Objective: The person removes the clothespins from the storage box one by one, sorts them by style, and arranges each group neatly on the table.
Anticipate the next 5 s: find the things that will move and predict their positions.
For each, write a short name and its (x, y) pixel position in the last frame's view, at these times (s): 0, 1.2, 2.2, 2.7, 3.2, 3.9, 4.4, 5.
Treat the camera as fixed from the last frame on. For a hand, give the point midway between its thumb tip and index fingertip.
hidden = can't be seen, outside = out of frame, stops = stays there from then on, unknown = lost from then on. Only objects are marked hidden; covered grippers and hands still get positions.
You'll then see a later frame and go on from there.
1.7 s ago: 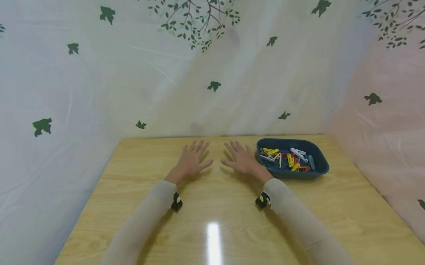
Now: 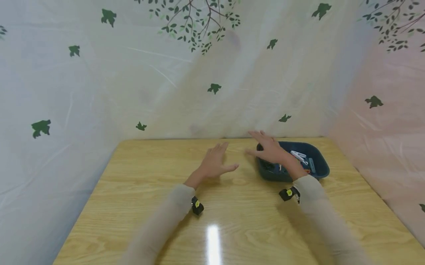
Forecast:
dark blue storage box: (293, 161) (292, 161) (255, 155) (230, 155) (223, 155) stops
left hand: (234, 153) (264, 159) (228, 156) (204, 156) (196, 156) (199, 150) (205, 152) (204, 155)
right hand: (248, 141) (318, 159) (280, 153) (256, 151) (249, 151) (250, 147) stops

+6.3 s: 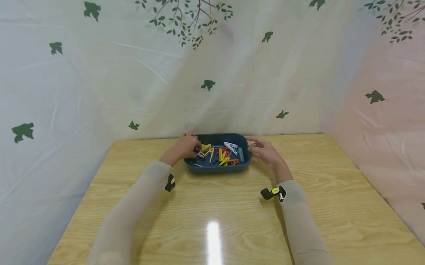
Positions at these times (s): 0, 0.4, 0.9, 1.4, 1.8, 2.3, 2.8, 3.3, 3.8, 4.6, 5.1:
pale pink clothespin: (201, 154) (201, 154) (202, 151) (200, 141) (182, 131) (174, 140) (172, 143) (172, 148) (172, 149) (171, 153) (171, 153)
left hand: (199, 154) (199, 154) (201, 151) (199, 141) (183, 132) (175, 141) (174, 145) (174, 149) (176, 149) (181, 137) (205, 145)

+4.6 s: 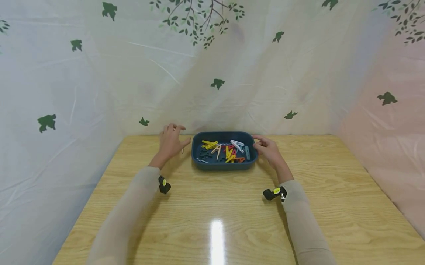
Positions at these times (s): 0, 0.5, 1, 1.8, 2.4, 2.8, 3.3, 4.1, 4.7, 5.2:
cream clothespin: (217, 151) (217, 151) (217, 151) (219, 150) (218, 148) (216, 146) (206, 134) (171, 139) (170, 148) (171, 149)
left hand: (189, 134) (213, 142) (220, 155) (217, 159) (213, 154) (210, 150) (200, 141) (169, 146) (165, 154) (170, 157)

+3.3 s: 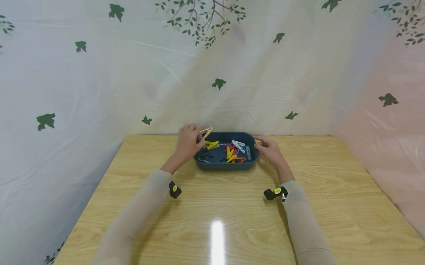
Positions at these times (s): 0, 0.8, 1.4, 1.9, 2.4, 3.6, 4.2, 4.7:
cream clothespin: (207, 132) (173, 136) (172, 145) stops
left hand: (201, 139) (170, 143) (167, 151) (172, 154) (176, 155) (201, 138) (240, 146) (247, 150)

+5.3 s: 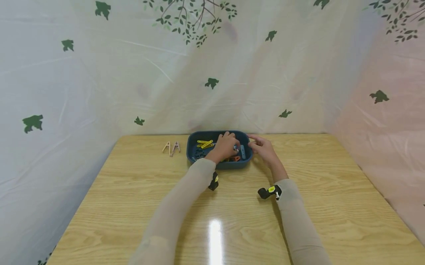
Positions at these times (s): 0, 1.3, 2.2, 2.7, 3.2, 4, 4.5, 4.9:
white clothespin: (235, 147) (223, 138) (202, 130) (178, 124) (158, 131) (154, 141) (154, 144) (157, 146)
left hand: (239, 150) (224, 142) (199, 130) (174, 125) (155, 132) (152, 144) (152, 149) (155, 153)

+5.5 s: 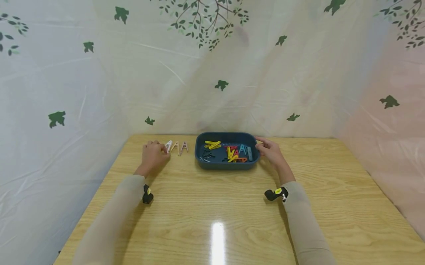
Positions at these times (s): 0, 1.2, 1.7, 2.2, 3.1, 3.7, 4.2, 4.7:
left hand: (169, 154) (181, 139) (212, 135) (235, 141) (251, 145) (249, 148) (245, 151) (244, 151)

